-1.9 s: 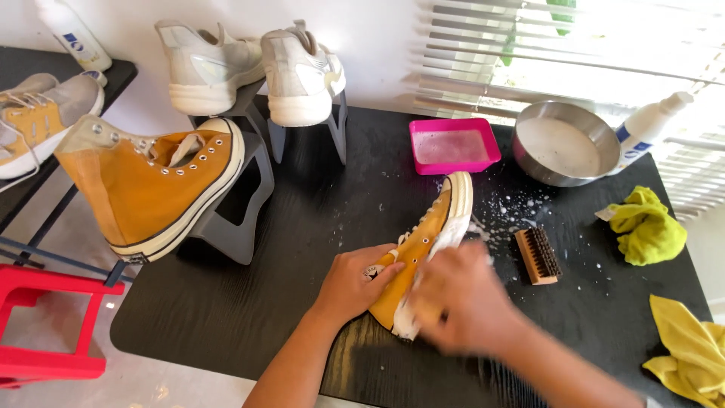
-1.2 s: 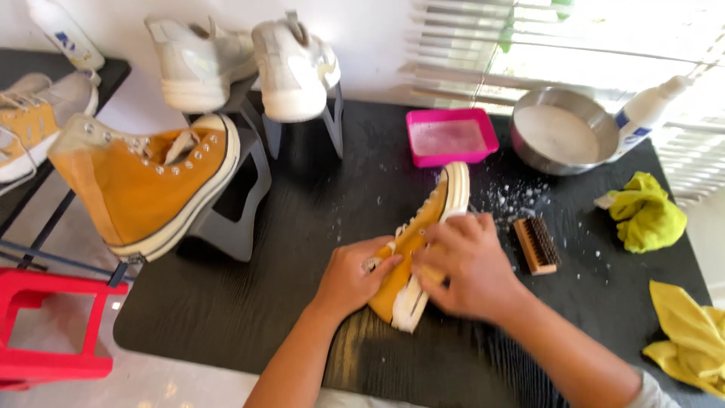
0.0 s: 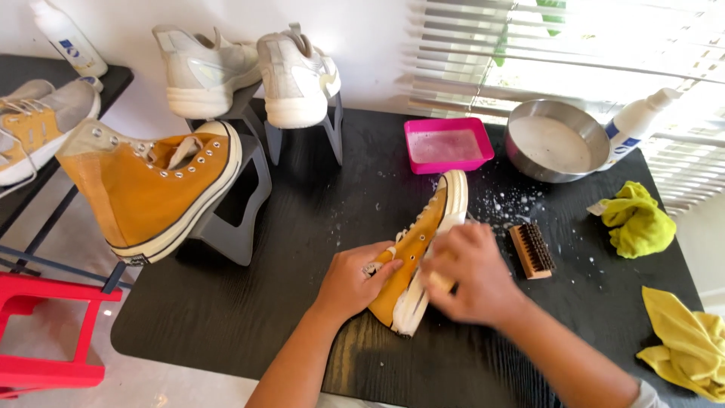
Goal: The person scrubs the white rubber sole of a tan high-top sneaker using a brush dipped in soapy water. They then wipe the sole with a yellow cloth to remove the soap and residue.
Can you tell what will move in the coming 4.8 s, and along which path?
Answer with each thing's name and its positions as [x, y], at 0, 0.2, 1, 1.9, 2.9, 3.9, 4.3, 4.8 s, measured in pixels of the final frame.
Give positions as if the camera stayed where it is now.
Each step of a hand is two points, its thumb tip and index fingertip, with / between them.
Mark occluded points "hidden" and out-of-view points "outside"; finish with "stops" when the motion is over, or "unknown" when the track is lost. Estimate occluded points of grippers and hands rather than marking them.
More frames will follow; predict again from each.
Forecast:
tan high-top sneaker: [419, 249] [419, 247] [422, 255] [424, 261] [424, 265] [420, 262] stops
wooden brush with blue and white bristles: [442, 279] [408, 342] [512, 260] [522, 260] [514, 259] [420, 333] [430, 318] [417, 346]
right hand: [424, 287]/[427, 277] [390, 353]/[394, 346] [548, 251]/[514, 244] [565, 256]/[530, 245] [565, 247]/[513, 244] [407, 334]/[407, 321] [411, 321]/[420, 306] [395, 343]/[400, 337]

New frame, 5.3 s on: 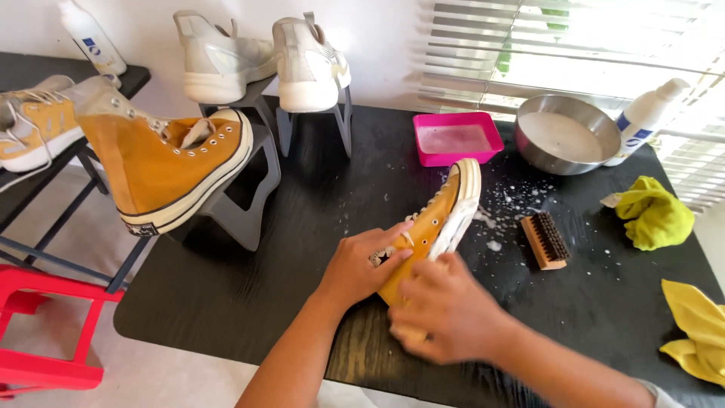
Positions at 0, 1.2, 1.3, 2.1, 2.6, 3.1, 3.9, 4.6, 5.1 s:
wooden brush with blue and white bristles: [412, 325] [437, 295] [443, 288] [424, 335] [425, 308] [450, 272] [435, 304] [439, 290] [416, 326]
right hand: [393, 327]/[404, 321] [424, 295]/[426, 287] [425, 293]/[436, 280] [403, 334]/[415, 324] [408, 314]/[415, 308] [432, 273]/[445, 263] [422, 300]/[423, 290] [421, 285]/[429, 276] [393, 333]/[411, 328]

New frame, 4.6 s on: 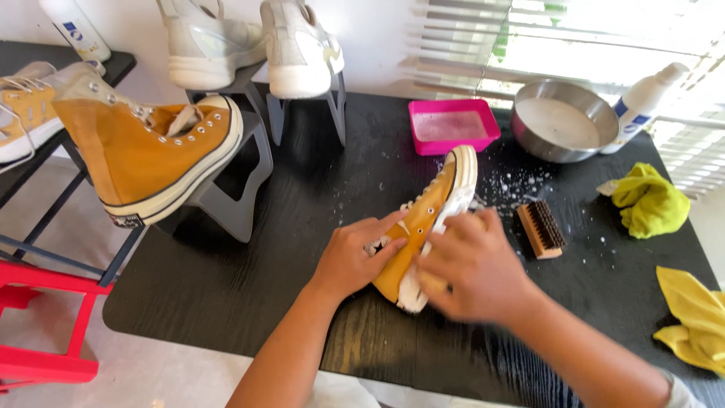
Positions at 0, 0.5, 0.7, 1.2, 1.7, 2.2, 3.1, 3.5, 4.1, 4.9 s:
tan high-top sneaker: [425, 227] [426, 226] [423, 228] [427, 224] [427, 224] [426, 226] [426, 227] [429, 231] [451, 238] [428, 226]
wooden brush with blue and white bristles: [435, 279] [412, 315] [438, 260] [419, 310] [435, 289] [457, 230] [461, 232] [492, 230] [615, 329] [632, 303]
left hand: [402, 243]/[405, 212] [403, 243]/[406, 211] [405, 242]/[404, 213] [404, 240]/[403, 210] [403, 242]/[406, 211] [406, 240]/[405, 210] [405, 243]/[408, 211] [405, 245]/[408, 212] [423, 248]/[431, 221] [402, 236]/[404, 208]
right hand: [417, 274]/[425, 264] [389, 323]/[407, 318] [419, 264]/[428, 255] [395, 314]/[407, 304] [420, 290]/[421, 285] [439, 231]/[447, 226] [440, 226]/[449, 217] [466, 228]/[470, 221] [588, 335]/[630, 322] outside

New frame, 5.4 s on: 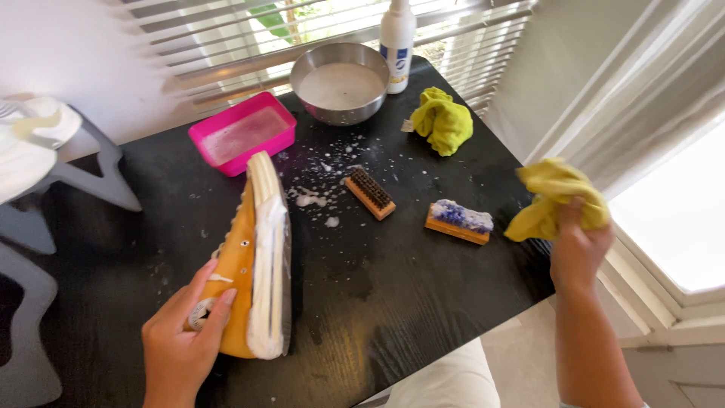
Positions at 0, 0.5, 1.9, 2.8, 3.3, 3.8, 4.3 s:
tan high-top sneaker: [247, 263] [236, 278] [228, 288] [231, 269] [225, 281] [231, 285] [232, 286]
yellow cloth: [557, 201] [298, 201] [226, 279] [183, 398] [262, 326] [164, 297] [245, 274]
left hand: [227, 295]/[214, 265] [226, 299]/[202, 270] [191, 285]/[195, 260] [196, 280]/[210, 257] [173, 281]/[184, 254] [179, 285]/[188, 256] [185, 288]/[195, 256]
right hand: [576, 195]/[570, 195] [329, 165]/[334, 156] [275, 270]/[267, 277] [229, 407]/[217, 403] [333, 241]/[299, 276] [323, 208]/[273, 193] [315, 245]/[309, 199]

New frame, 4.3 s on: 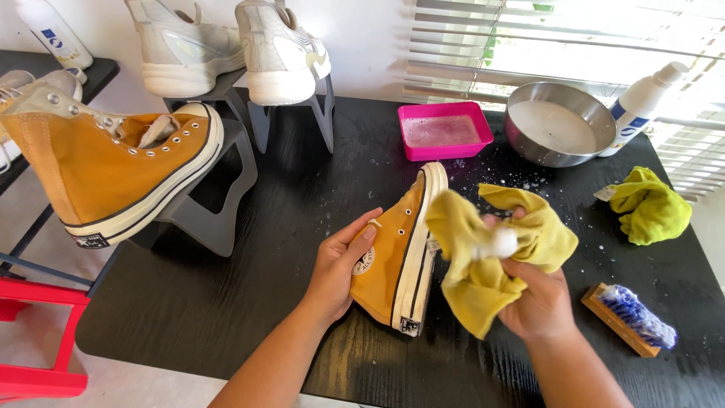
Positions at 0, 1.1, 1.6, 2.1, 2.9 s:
yellow cloth: [496, 255] [499, 252] [467, 221] [432, 237] [400, 296]
right hand: [501, 260]/[520, 217] [542, 229]/[520, 197] [509, 206]/[501, 181] [413, 274]/[398, 230] [387, 350]/[387, 306]

